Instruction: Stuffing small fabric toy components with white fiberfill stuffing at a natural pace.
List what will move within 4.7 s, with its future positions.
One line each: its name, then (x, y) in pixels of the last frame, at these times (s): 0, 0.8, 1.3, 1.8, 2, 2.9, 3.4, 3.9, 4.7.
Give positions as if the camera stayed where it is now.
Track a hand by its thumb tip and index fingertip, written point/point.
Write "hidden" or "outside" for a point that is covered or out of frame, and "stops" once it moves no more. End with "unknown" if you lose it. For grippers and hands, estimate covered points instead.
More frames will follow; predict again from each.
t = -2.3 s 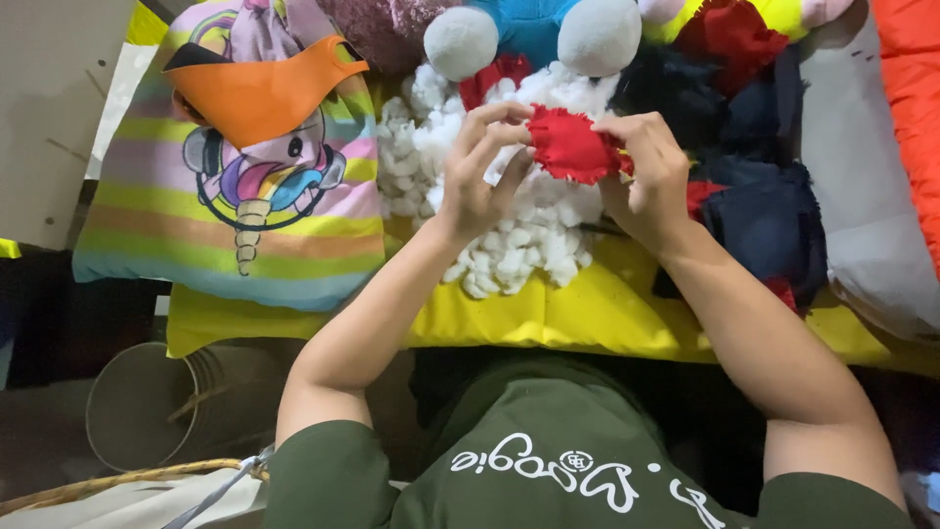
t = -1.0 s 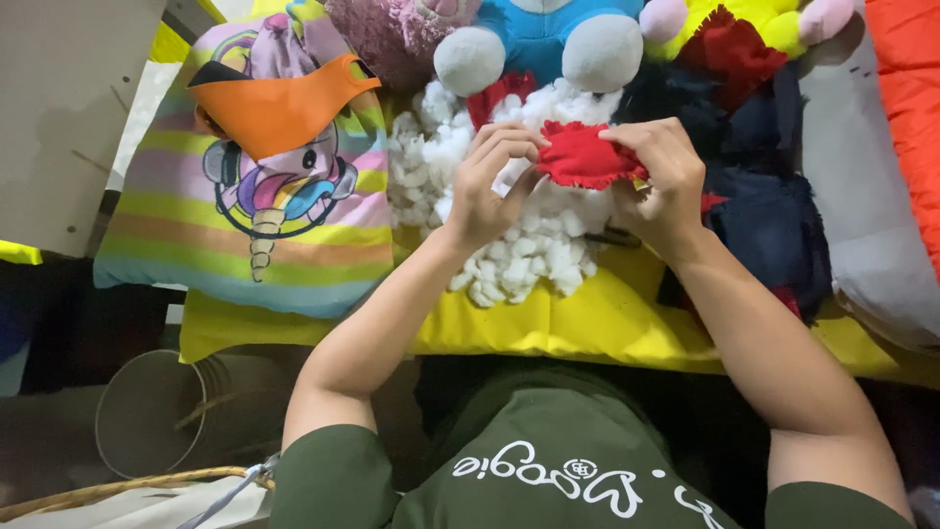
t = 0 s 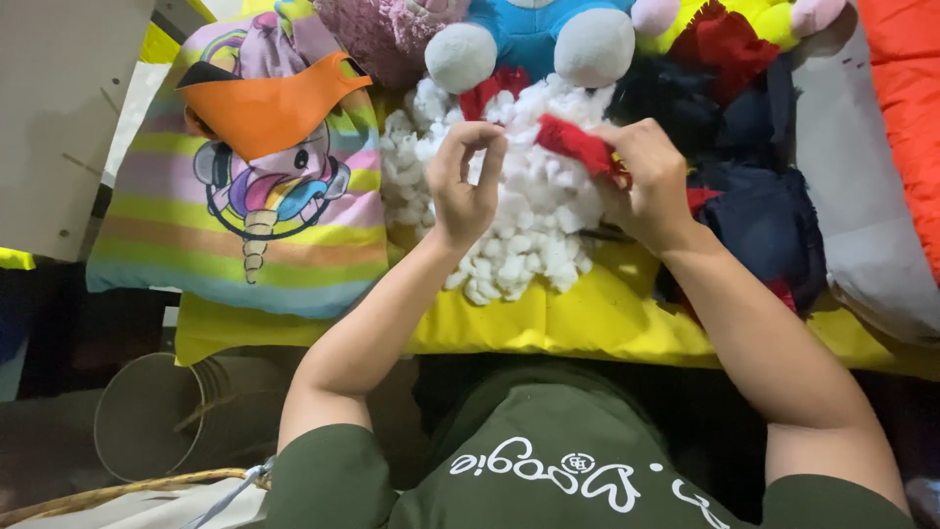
small red fabric toy piece: (576, 145) (569, 165) (560, 169) (557, 176) (556, 174) (552, 181) (558, 178) (558, 180) (547, 172)
left hand: (498, 135)/(502, 132) (545, 171)/(532, 166) (551, 169)/(531, 169) (560, 196)/(552, 165) (559, 199)/(558, 166) (560, 200)/(556, 178) (567, 198)/(558, 174) (567, 208)/(561, 179) (557, 188)/(553, 165)
right hand: (581, 156)/(585, 138) (570, 168)/(573, 143) (560, 180)/(559, 152) (562, 191)/(568, 161) (562, 190)/(568, 168) (569, 186)/(574, 172) (574, 182)/(576, 175) (564, 188)/(575, 182) (559, 193)/(561, 181)

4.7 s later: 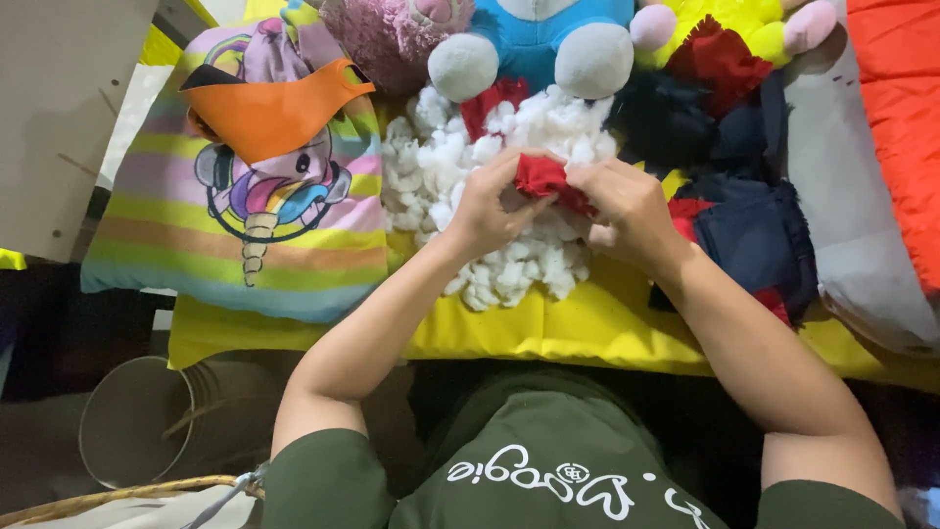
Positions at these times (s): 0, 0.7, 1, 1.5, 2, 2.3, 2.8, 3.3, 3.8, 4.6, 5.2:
small red fabric toy piece: (548, 179) (547, 179) (550, 181) (548, 174) (557, 169) (572, 164) (588, 149) (587, 148) (563, 171) (557, 183) (589, 164)
left hand: (557, 195)/(554, 172) (558, 192)/(542, 185) (554, 190)/(544, 186) (551, 182)/(546, 167) (546, 175)/(540, 171) (543, 172)/(538, 168) (528, 159)/(528, 153) (521, 154)/(525, 139) (545, 171)/(539, 179) (545, 181)/(543, 188) (526, 159)/(523, 162)
right hand: (559, 200)/(561, 188) (567, 188)/(568, 188) (566, 186)/(572, 189) (563, 192)/(567, 194) (575, 176)/(577, 177) (585, 163)/(593, 157) (615, 144)/(615, 132) (612, 151)/(605, 128) (586, 168)/(574, 156) (570, 186)/(566, 174) (603, 159)/(603, 161)

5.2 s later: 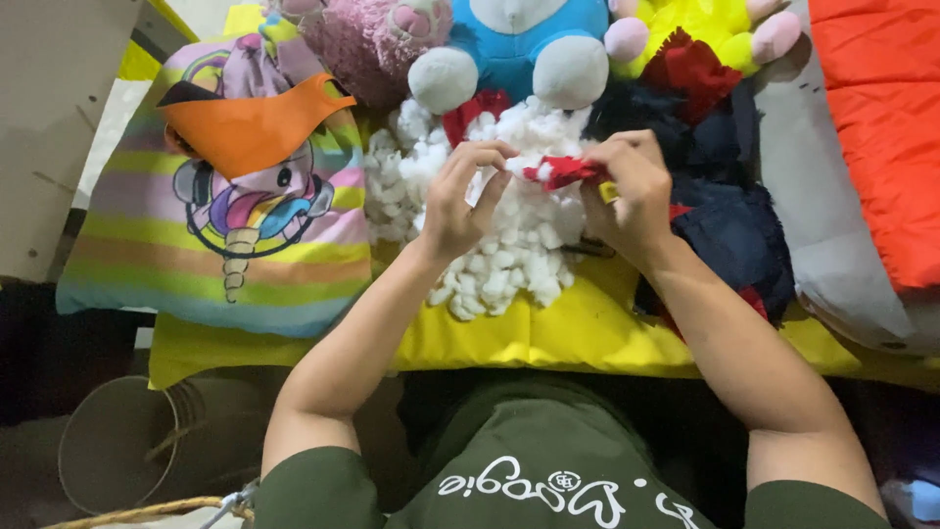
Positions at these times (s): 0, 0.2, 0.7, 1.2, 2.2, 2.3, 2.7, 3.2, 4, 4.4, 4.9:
small red fabric toy piece: (568, 172) (585, 166) (550, 185) stops
left hand: (506, 169)/(503, 172) (493, 166)/(488, 173) (518, 182)/(521, 180) (526, 187)/(523, 182) (528, 190)/(523, 184) (528, 190)/(523, 184) (526, 189)/(523, 184) (511, 183)/(511, 184) (509, 178)/(504, 183) (514, 191)/(509, 190) (485, 176)/(477, 188)
right hand: (582, 167)/(582, 169) (598, 154)/(598, 162) (557, 181)/(561, 183) (553, 182)/(560, 183) (555, 187)/(560, 185) (554, 187)/(559, 186) (557, 186)/(558, 182) (561, 185)/(556, 185) (569, 183)/(559, 184) (562, 184)/(555, 184) (561, 185)/(557, 172)

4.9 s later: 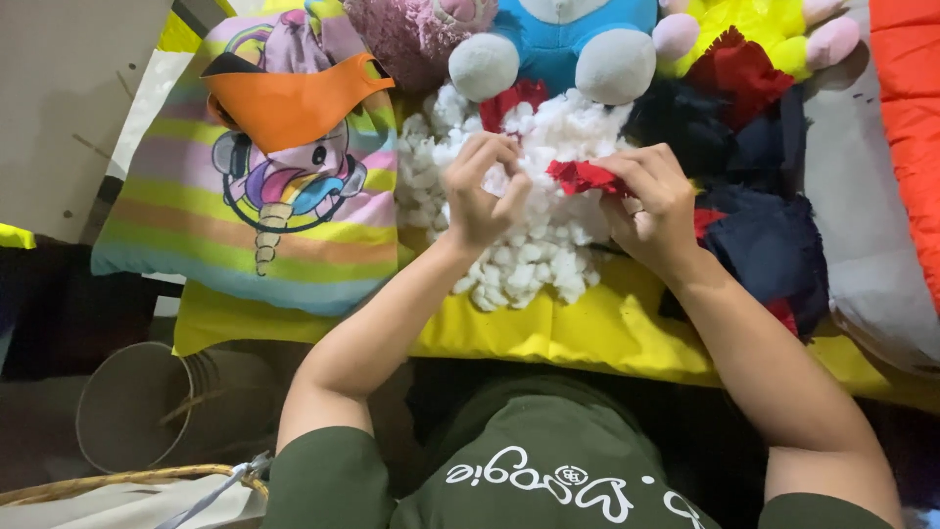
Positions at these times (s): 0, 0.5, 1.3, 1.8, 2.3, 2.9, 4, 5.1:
small red fabric toy piece: (585, 178) (581, 177) (586, 176) (636, 141) (595, 171) (601, 176) (600, 177) (603, 161)
left hand: (520, 168)/(512, 179) (555, 177)/(556, 178) (546, 162)/(543, 168) (542, 148)/(539, 129) (576, 183)/(566, 159) (565, 172)/(564, 161) (564, 164)/(560, 161) (566, 169)/(563, 137)
right hand: (596, 182)/(593, 168) (590, 182)/(597, 181) (598, 177)/(595, 174) (642, 147)/(657, 156) (605, 185)/(607, 167) (606, 189)/(613, 174) (608, 192)/(614, 177) (610, 167)/(616, 170)

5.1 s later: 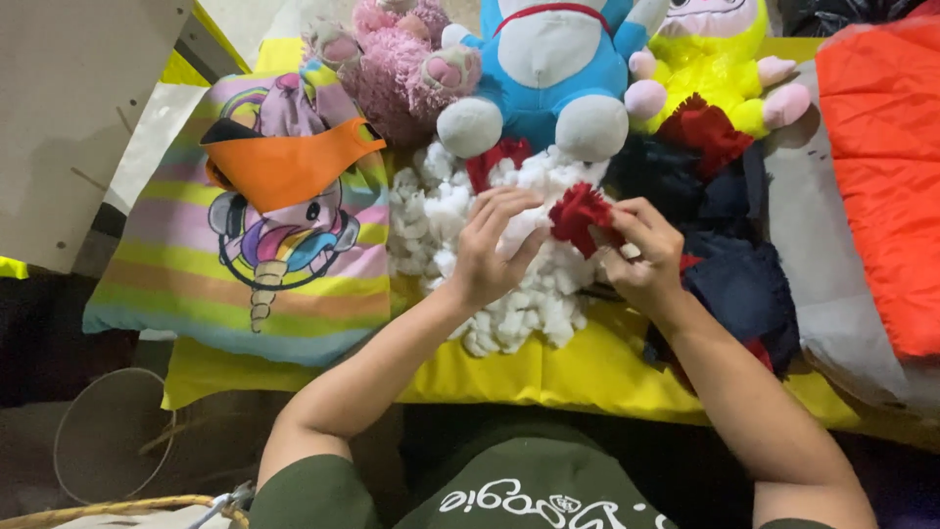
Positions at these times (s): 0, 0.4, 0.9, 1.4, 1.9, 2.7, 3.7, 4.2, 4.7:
small red fabric toy piece: (583, 217) (571, 221) (574, 206) (565, 223) (563, 228) (563, 231) (551, 216) (561, 227) (559, 237)
left hand: (549, 229)/(545, 201) (557, 249)/(570, 202) (562, 235)/(564, 174) (549, 220)/(550, 204) (554, 231)/(558, 211) (554, 238)/(558, 218) (532, 214)/(530, 200) (543, 224)/(542, 208) (539, 227)/(552, 213)
right hand: (590, 224)/(596, 226) (596, 243)/(583, 229) (585, 220)/(582, 225) (583, 230)/(580, 230) (585, 225)/(588, 224) (578, 228)/(577, 224) (617, 214)/(615, 209) (608, 212)/(590, 206) (582, 229)/(578, 240)

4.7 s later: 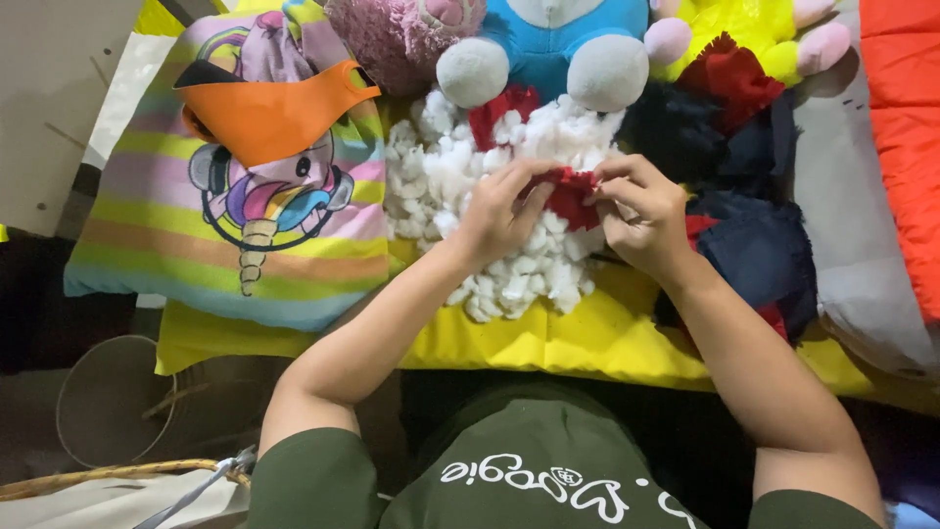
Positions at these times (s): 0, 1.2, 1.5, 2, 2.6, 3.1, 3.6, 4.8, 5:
small red fabric toy piece: (570, 195) (574, 185) (580, 189) (580, 178) (580, 184) (583, 188) (580, 178) (635, 145) (622, 159)
left hand: (548, 184)/(563, 170) (555, 191)/(546, 166) (546, 183)/(551, 167) (554, 182)/(555, 163) (557, 197)/(561, 173) (560, 197)/(569, 175) (551, 183)/(553, 162) (566, 191)/(566, 159) (572, 208)/(585, 186)
right hand: (594, 187)/(590, 199) (612, 186)/(605, 189) (610, 184)/(600, 198) (608, 178)/(592, 188) (579, 190)/(586, 189) (583, 193)/(590, 195) (603, 184)/(605, 188) (636, 159)/(649, 169) (612, 172)/(634, 163)

